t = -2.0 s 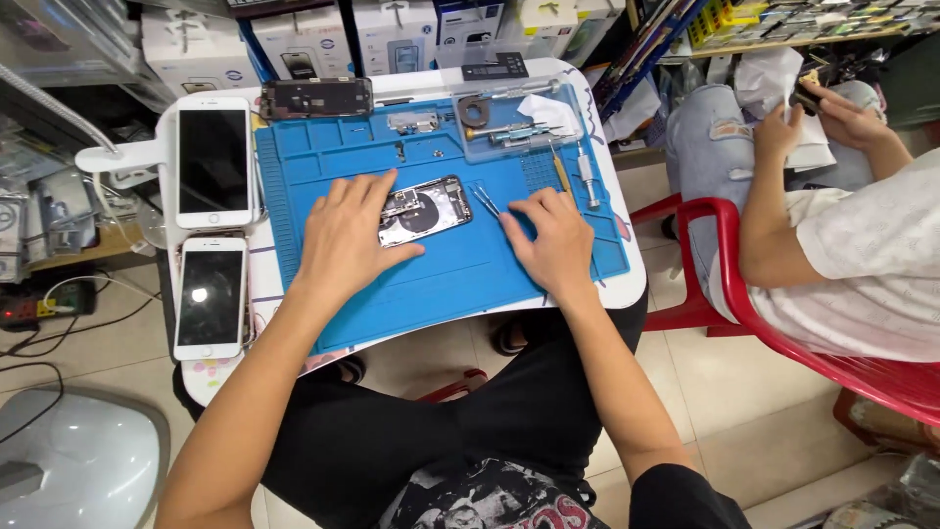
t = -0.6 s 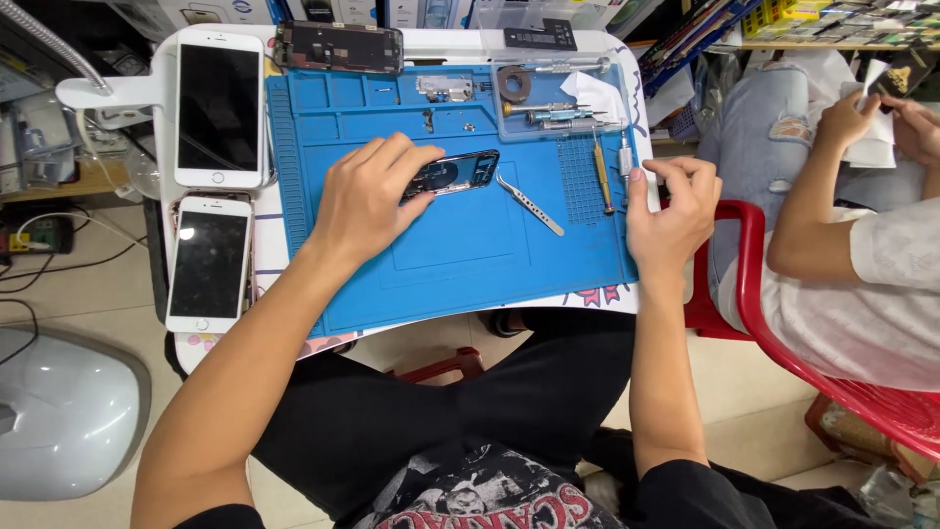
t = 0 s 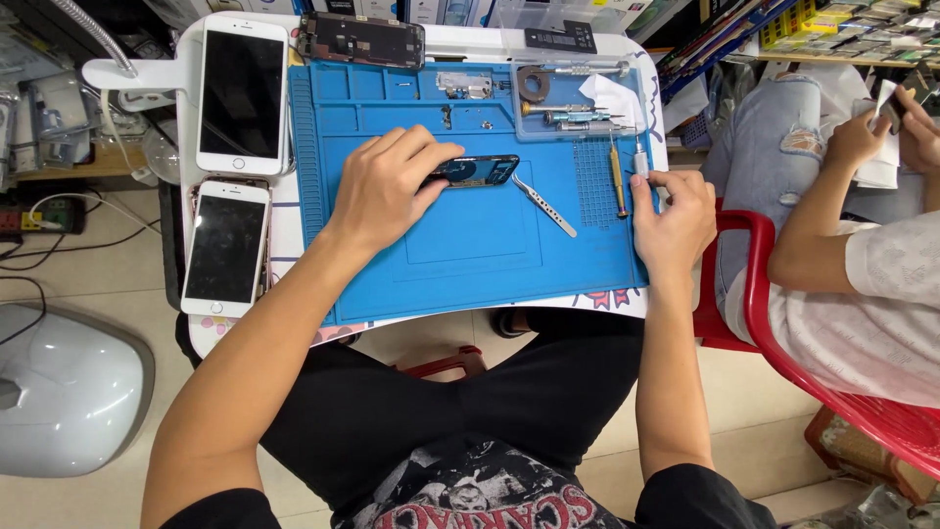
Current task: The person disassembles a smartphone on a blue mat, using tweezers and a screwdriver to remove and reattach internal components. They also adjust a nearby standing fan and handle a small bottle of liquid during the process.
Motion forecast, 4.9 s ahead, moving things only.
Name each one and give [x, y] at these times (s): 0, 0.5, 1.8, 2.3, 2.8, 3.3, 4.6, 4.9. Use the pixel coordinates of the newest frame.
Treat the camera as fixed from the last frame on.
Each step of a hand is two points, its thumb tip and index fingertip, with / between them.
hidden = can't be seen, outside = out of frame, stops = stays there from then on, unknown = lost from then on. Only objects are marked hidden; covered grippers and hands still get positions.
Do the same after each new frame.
opened smartphone chassis: [461, 172] [462, 171] [460, 168] [446, 158] [442, 160] stops
gold precision screwdriver: [617, 176] [617, 176] [589, 178] [490, 135] [479, 138] [471, 136] hidden hidden
left hand: [439, 178]/[454, 155] [450, 173]/[456, 151] [446, 164]/[454, 149] [445, 152]/[446, 133] [441, 149]/[446, 140] stops
right hand: [638, 175]/[646, 178] [648, 170]/[655, 173] [579, 181]/[572, 174] [489, 111]/[498, 130] [470, 135]/[483, 150] [464, 130]/[477, 147] [447, 131]/[451, 108] [463, 122]/[450, 105]

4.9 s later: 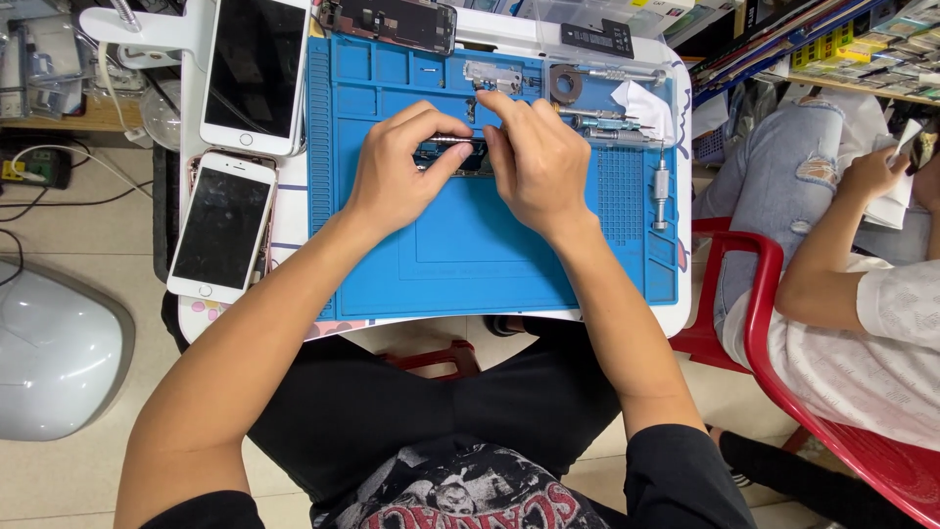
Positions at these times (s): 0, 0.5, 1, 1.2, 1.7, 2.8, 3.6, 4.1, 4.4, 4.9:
gold precision screwdriver: hidden hidden hidden hidden hidden hidden [526, 144] [524, 153] [504, 164] [496, 166]
left hand: [466, 144]/[469, 137] [467, 145]/[468, 137] [466, 145]/[467, 137] [465, 144]/[468, 137] [466, 145]/[467, 137] [466, 145]/[470, 136] [467, 145]/[469, 136] [470, 157]/[468, 136] [458, 171]/[467, 138] [467, 183]/[459, 134]
right hand: [495, 119]/[484, 99] [496, 124]/[481, 105] [498, 129]/[490, 101] [506, 133]/[490, 104] [507, 136]/[491, 106] [499, 128]/[495, 100] [515, 128]/[511, 101] [546, 125]/[539, 94] [507, 140]/[491, 116] [499, 143]/[487, 125]

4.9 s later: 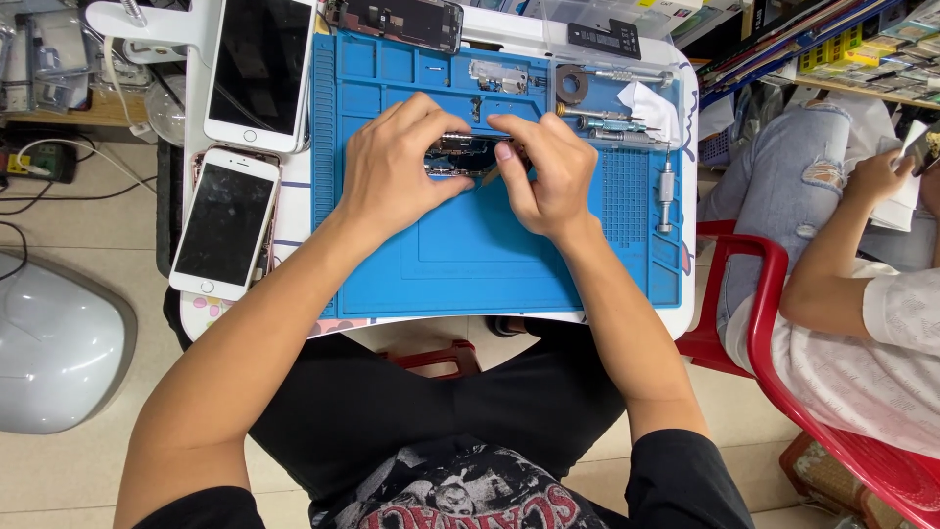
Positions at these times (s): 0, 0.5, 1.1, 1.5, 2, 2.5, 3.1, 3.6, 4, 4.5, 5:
left hand: [472, 182]/[464, 132] [475, 184]/[460, 129] [472, 178]/[456, 122] [480, 180]/[456, 118] [475, 174]/[455, 118] [470, 165]/[459, 120] [472, 169]/[460, 121] [467, 162]/[460, 121] [456, 163]/[459, 125] [458, 163]/[459, 126] [468, 177]/[455, 126]
right hand: [505, 142]/[493, 124] [507, 138]/[495, 122] [500, 149]/[485, 142] [503, 150]/[487, 144] [523, 145]/[506, 132] [514, 135]/[506, 120] [503, 154]/[498, 159] [503, 151]/[528, 172] [504, 165]/[517, 173] [497, 154]/[517, 171] [488, 157]/[511, 173]

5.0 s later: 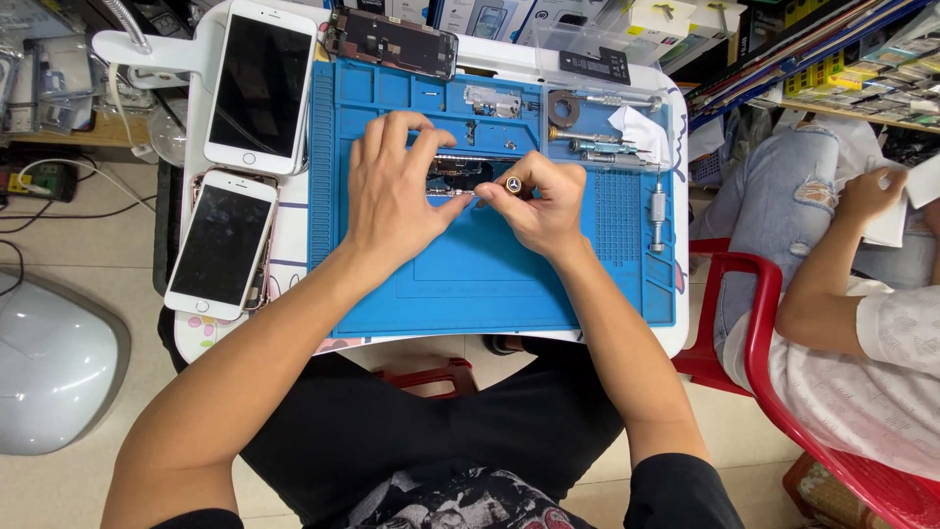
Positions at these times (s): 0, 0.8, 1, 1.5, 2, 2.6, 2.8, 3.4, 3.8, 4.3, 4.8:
gold precision screwdriver: [502, 191] [503, 194] [505, 192] [508, 193] [545, 189] [661, 147] [704, 195] [654, 200] [652, 200] [644, 201] [644, 201]
left hand: [461, 197]/[447, 149] [472, 192]/[444, 143] [482, 188]/[445, 142] [462, 200]/[446, 139] [461, 204]/[445, 139] [464, 204]/[444, 138] [467, 203]/[446, 138] [465, 205]/[447, 136] [467, 206]/[447, 136] [469, 197]/[447, 137] [462, 193]/[445, 138]
right hand: [480, 179]/[502, 194] [477, 195]/[512, 201] [477, 194]/[513, 198] [475, 187]/[507, 200] [549, 163]/[551, 184] [657, 158]/[665, 182] [697, 204]/[698, 227] [645, 212]/[648, 229] [635, 208]/[654, 217] [667, 202]/[681, 201] [560, 229]/[572, 226]

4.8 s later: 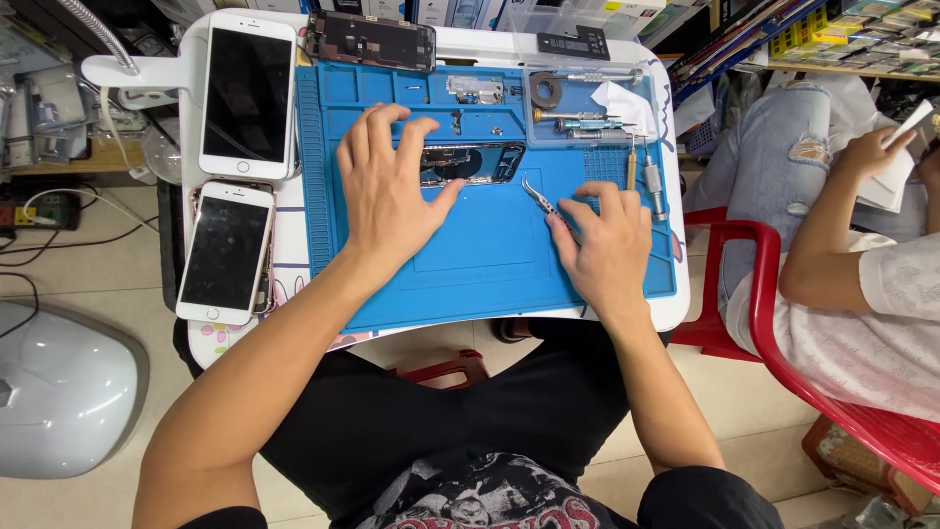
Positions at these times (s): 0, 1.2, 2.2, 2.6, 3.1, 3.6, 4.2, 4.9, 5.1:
curved metal tweezers: [549, 209] [516, 183] [522, 191] [648, 191] [635, 197] [634, 198] [630, 200] [537, 212] [550, 224]
right hand: [553, 211]/[564, 207] [492, 184]/[493, 201] [500, 189]/[499, 191] [624, 174]/[620, 181] [615, 183]/[610, 190] [617, 183]/[612, 188] [615, 184]/[612, 190] [550, 229]/[547, 202] [596, 209]/[593, 190]

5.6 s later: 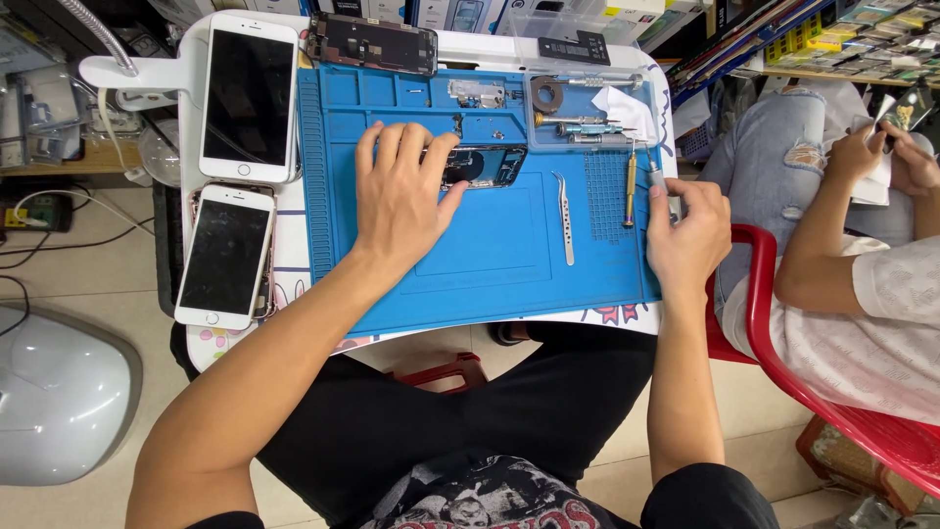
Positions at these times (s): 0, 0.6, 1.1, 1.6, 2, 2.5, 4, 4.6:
thick silver screwdriver: [658, 187] [592, 147] [543, 156] [531, 163] [534, 156] [507, 161] [503, 150] hidden
right hand: [659, 187]/[666, 183] [607, 127]/[590, 136] [560, 130]/[546, 140] [532, 141]/[526, 141] [500, 140]/[507, 140] [485, 157]/[484, 142] [485, 144]/[491, 122] [477, 149]/[475, 130]

